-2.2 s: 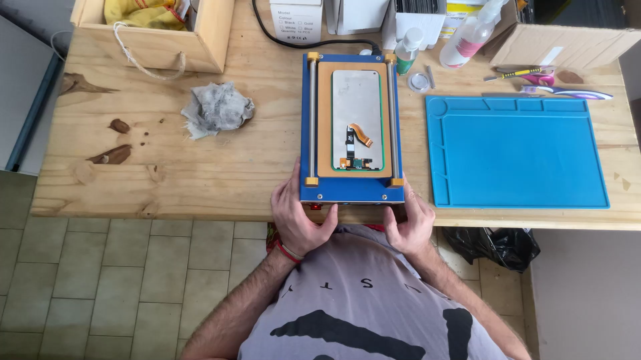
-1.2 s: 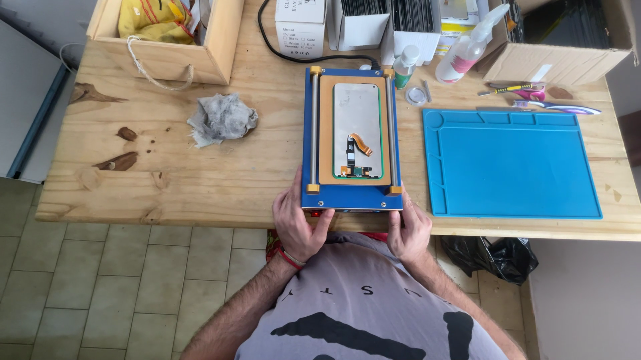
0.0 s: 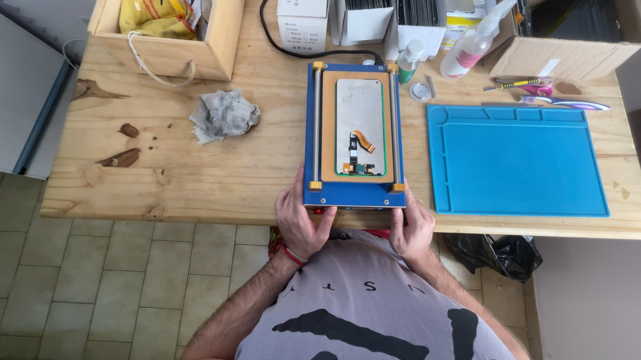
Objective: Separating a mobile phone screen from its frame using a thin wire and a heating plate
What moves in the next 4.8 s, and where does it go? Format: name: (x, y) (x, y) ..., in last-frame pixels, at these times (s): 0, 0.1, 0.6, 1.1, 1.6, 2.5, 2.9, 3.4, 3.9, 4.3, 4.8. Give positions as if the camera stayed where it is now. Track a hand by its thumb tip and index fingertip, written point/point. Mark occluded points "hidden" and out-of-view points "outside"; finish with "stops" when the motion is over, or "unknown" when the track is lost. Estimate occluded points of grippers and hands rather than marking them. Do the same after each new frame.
left hand: (338, 208)/(301, 170) (338, 208)/(301, 169) (342, 211)/(300, 170) (342, 209)/(300, 170) (343, 225)/(301, 171) (343, 209)/(300, 170) (341, 217)/(300, 171) (341, 210)/(301, 170) (342, 209)/(302, 171) (341, 216)/(304, 173) (375, 168)/(348, 94)
right hand: (399, 211)/(402, 183) (399, 211)/(402, 182) (398, 211)/(402, 183) (394, 211)/(403, 185) (402, 228)/(403, 187) (392, 211)/(403, 184) (392, 217)/(404, 186) (392, 212)/(403, 185) (392, 223)/(404, 195) (393, 229)/(404, 199) (392, 224)/(407, 195)

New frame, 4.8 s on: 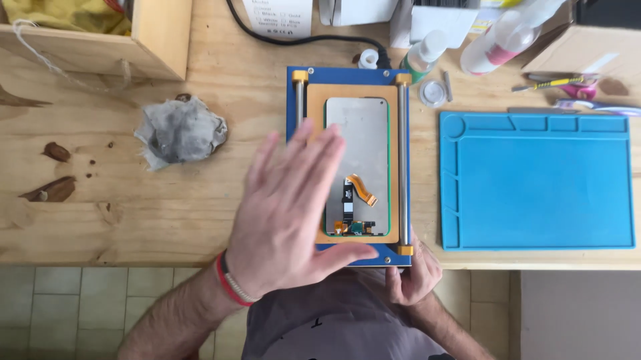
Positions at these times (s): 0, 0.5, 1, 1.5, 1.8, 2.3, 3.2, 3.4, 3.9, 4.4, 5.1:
left hand: (377, 259)/(339, 142) (433, 231)/(400, 118) (271, 78)/(294, 50) (265, 81)/(296, 61) (265, 87)/(294, 66) (273, 88)/(294, 65) (274, 88)/(291, 63) (276, 88)/(291, 61) (276, 89)/(291, 62) (281, 92)/(297, 65) (285, 93)/(295, 63)
right hand: (391, 267)/(410, 230) (393, 266)/(410, 229) (394, 268)/(410, 229) (411, 271)/(408, 228) (410, 270)/(409, 227) (408, 271)/(408, 228) (412, 270)/(410, 229) (406, 266)/(414, 228) stops

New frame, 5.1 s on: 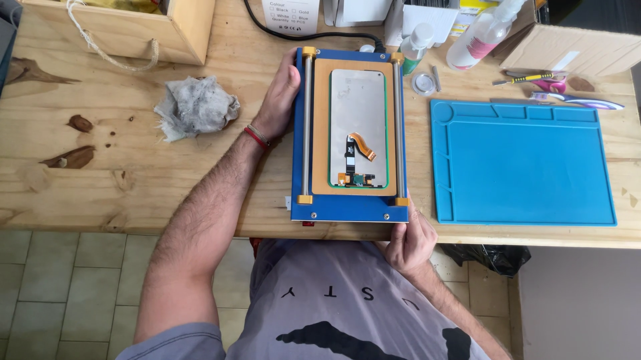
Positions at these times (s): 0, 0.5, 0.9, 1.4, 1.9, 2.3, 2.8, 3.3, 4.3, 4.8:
clear spray bottle with pink label: (479, 39) (479, 39) (479, 39) (479, 39) (479, 39) (479, 39) (479, 39) (495, 30) (496, 37) (495, 38)
left hand: (294, 67)/(303, 47) (294, 64)/(298, 47) (301, 62)/(307, 50) (303, 62)/(309, 50) (287, 59)/(303, 48) (282, 58)/(301, 49) (284, 57)/(300, 46) (293, 60)/(307, 46) (277, 63)/(296, 51) (287, 60)/(306, 48)
right hand: (400, 226)/(408, 193) (406, 248)/(406, 196) (406, 228)/(407, 193) (396, 224)/(409, 192) (396, 228)/(403, 193) (404, 223)/(400, 187) (585, 17)/(569, 28) (465, 56)/(513, 23) (457, 64)/(492, 45) (456, 65)/(491, 45)

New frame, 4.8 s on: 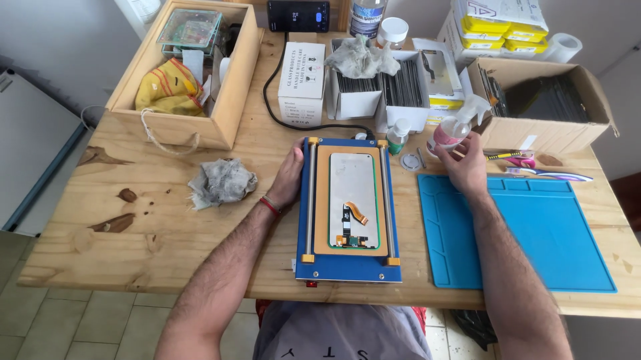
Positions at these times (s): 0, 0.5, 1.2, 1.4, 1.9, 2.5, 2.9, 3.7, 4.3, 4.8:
small round wire spool: (411, 161) (411, 161) (411, 161) (411, 161) (411, 166) (389, 143) (351, 179) (343, 182) (324, 171) (305, 160)
short metal rod handle: (421, 157) (421, 157) (414, 156) (416, 157) (417, 156) (409, 135) (389, 169) (395, 179) (421, 181) (433, 178)
left hand: (296, 147)/(311, 137) (293, 148)/(308, 139) (293, 146)/(309, 138) (293, 146)/(308, 139) (290, 147)/(306, 139) (361, 165)/(351, 127) (347, 182)/(348, 172) (350, 177)/(348, 162) (334, 169)/(326, 161) (307, 155)/(303, 157)
right hand: (432, 148)/(458, 133) (455, 134)/(488, 122) (404, 160)/(419, 157) (405, 164)/(415, 155) (407, 164)/(416, 154) (400, 145)/(403, 136) (387, 172)/(385, 166) (398, 172)/(398, 168) (426, 161)/(422, 162) (438, 166)/(437, 162)

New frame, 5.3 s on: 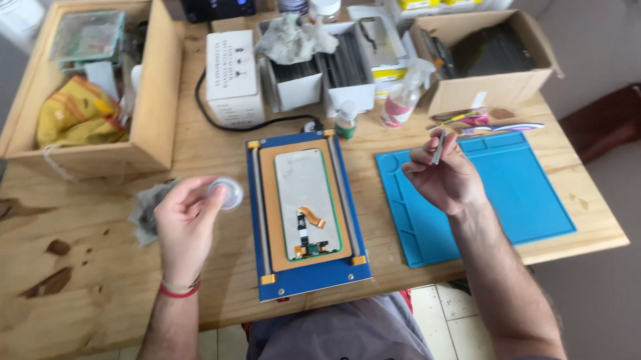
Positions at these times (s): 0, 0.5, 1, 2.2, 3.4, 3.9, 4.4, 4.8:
small round wire spool: (225, 193) (243, 218) stops
short metal rod handle: (439, 147) (416, 161) (349, 129) (416, 156) (374, 124) (386, 152) (389, 163) (398, 153)
left hand: (222, 190)/(216, 181) (237, 204)/(227, 186) (333, 120)/(332, 128) (415, 141)/(390, 154) (367, 111)/(365, 116) (376, 137)/(365, 140) (376, 156)/(366, 187) (393, 137)/(380, 144)
right hand: (452, 137)/(438, 134) (422, 158)/(423, 150) (363, 132)/(365, 129) (426, 163)/(425, 162) (383, 131)/(382, 131) (404, 160)/(401, 159) (398, 162)/(398, 163) (410, 160)/(407, 157)

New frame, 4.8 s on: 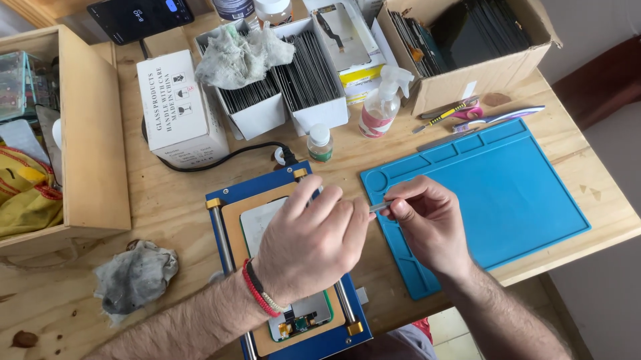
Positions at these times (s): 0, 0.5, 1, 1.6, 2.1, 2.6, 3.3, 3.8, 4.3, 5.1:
short metal rod handle: (379, 207) (360, 204) (384, 199) (432, 175) (444, 188) (416, 171) (411, 187) (384, 188) (383, 184) (404, 229)
tiny metal screw: hidden (431, 174) (451, 185) hidden hidden (424, 199) (417, 192) (412, 187) (412, 187) hidden
left hand: (368, 202)/(355, 206) (349, 206)/(332, 218) (372, 195)/(358, 210) (460, 232)/(410, 188) (413, 189)/(414, 185) (411, 183)/(397, 171) (401, 178)/(385, 195) (370, 183)/(359, 196) (370, 179)/(362, 188) (385, 218)/(379, 242)
right hand: (395, 206)/(391, 200) (439, 177)/(430, 175) (455, 190)/(451, 188) (423, 199)/(428, 199) (412, 216)/(414, 200) (422, 205)/(428, 201) (420, 193)/(415, 186) (420, 259)/(428, 260) (576, 288)/(587, 304) (515, 220)/(516, 189)

